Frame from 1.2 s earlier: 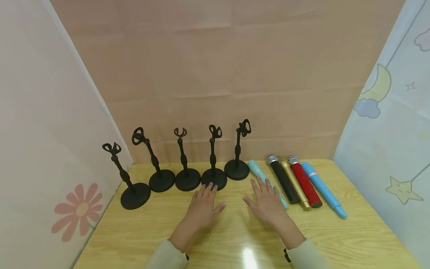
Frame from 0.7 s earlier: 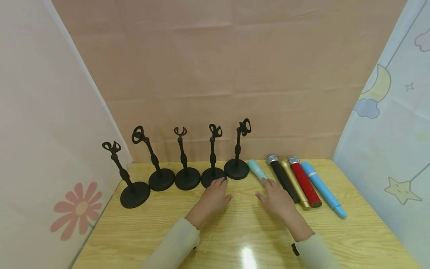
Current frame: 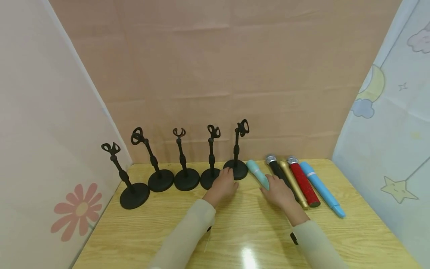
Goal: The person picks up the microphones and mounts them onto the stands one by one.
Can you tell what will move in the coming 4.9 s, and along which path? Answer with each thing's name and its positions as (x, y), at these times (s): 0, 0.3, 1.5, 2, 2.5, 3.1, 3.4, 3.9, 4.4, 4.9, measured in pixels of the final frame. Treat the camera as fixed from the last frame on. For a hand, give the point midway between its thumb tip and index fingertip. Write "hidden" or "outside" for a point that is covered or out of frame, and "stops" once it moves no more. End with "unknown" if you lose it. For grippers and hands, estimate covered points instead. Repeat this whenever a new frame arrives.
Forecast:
mint green microphone: (265, 182) (265, 183) (264, 181) (269, 178) (272, 171) (274, 159) (276, 153) (276, 145) (268, 142) (261, 138)
black microphone stand: (236, 151) (237, 151) (236, 152) (239, 155) (240, 160) (241, 168) (239, 174) (240, 184) (236, 194) (232, 196)
left hand: (238, 177) (238, 175) (237, 173) (240, 177) (243, 183) (244, 190) (243, 195) (243, 207) (239, 215) (237, 219)
right hand: (268, 184) (267, 182) (267, 185) (273, 177) (274, 167) (275, 156) (276, 151) (273, 145) (265, 143) (256, 140)

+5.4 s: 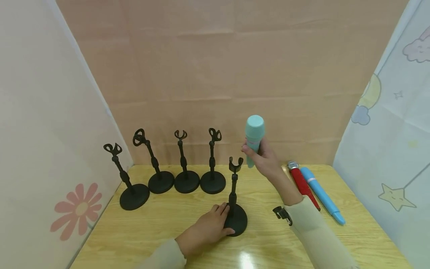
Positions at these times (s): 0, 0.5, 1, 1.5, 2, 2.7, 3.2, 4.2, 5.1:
mint green microphone: (253, 140) (248, 138) (241, 140) (237, 143) (238, 142) (239, 146) (239, 147) stops
right hand: (249, 142) (243, 142) (233, 147) (228, 153) (230, 156) (228, 162) (229, 163) (228, 164) (241, 162)

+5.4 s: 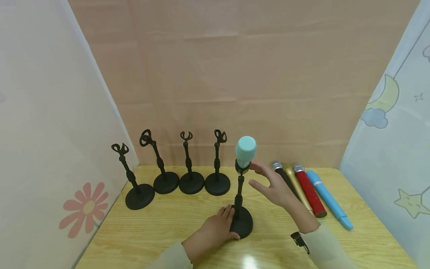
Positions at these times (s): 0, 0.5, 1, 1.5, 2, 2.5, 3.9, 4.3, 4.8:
left hand: (241, 227) (241, 226) (240, 225) (239, 224) (237, 222) (238, 212) (247, 202) stops
right hand: (253, 174) (253, 188) (248, 201) (245, 208) (242, 215) (244, 221) (245, 224) stops

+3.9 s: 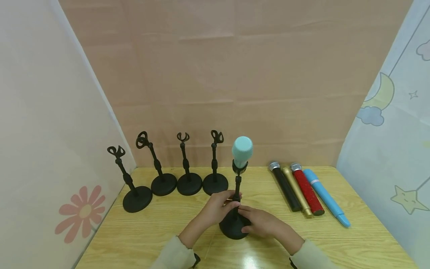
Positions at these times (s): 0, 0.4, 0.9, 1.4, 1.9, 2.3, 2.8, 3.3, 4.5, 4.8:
mint green microphone: (242, 152) (242, 152) (242, 152) (242, 152) (241, 160) (241, 167) stops
left hand: (245, 202) (245, 202) (244, 202) (243, 203) (243, 203) (244, 203) (245, 203) (245, 202) (239, 217) (235, 226)

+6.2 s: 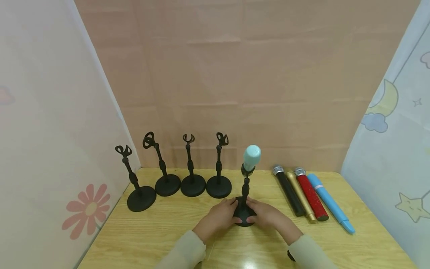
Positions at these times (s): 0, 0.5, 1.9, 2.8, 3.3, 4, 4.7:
mint green microphone: (251, 158) (253, 153) (255, 143) (255, 139) stops
black microphone stand: (245, 191) (247, 186) (250, 174) (250, 169) stops
left hand: (243, 214) (245, 208) (249, 194) (248, 189) (248, 192) (221, 193) (218, 188)
right hand: (250, 214) (251, 208) (254, 195) (253, 188) (253, 188) (280, 179) (290, 184)

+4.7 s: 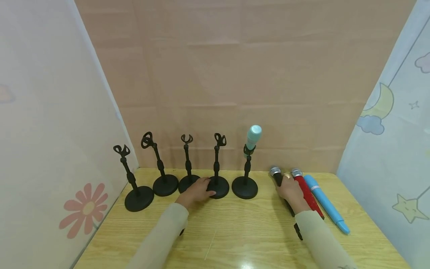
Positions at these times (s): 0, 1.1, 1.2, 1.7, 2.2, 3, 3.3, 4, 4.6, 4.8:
black microphone stand: (216, 168) (218, 171) (218, 171) (218, 179) (220, 184) (224, 194) (225, 197) (230, 204) (234, 209) (236, 210)
black microphone with silver head: (285, 191) (282, 183) (282, 182) (288, 179) (284, 177) (280, 173) (278, 172) (275, 169) (268, 164) (265, 163)
left hand: (216, 188) (219, 191) (220, 192) (220, 200) (222, 204) (227, 216) (228, 219) (233, 228) (237, 233) (238, 234)
right hand: (286, 185) (285, 183) (285, 180) (287, 172) (283, 173) (277, 171) (276, 171) (271, 169) (264, 164) (261, 164)

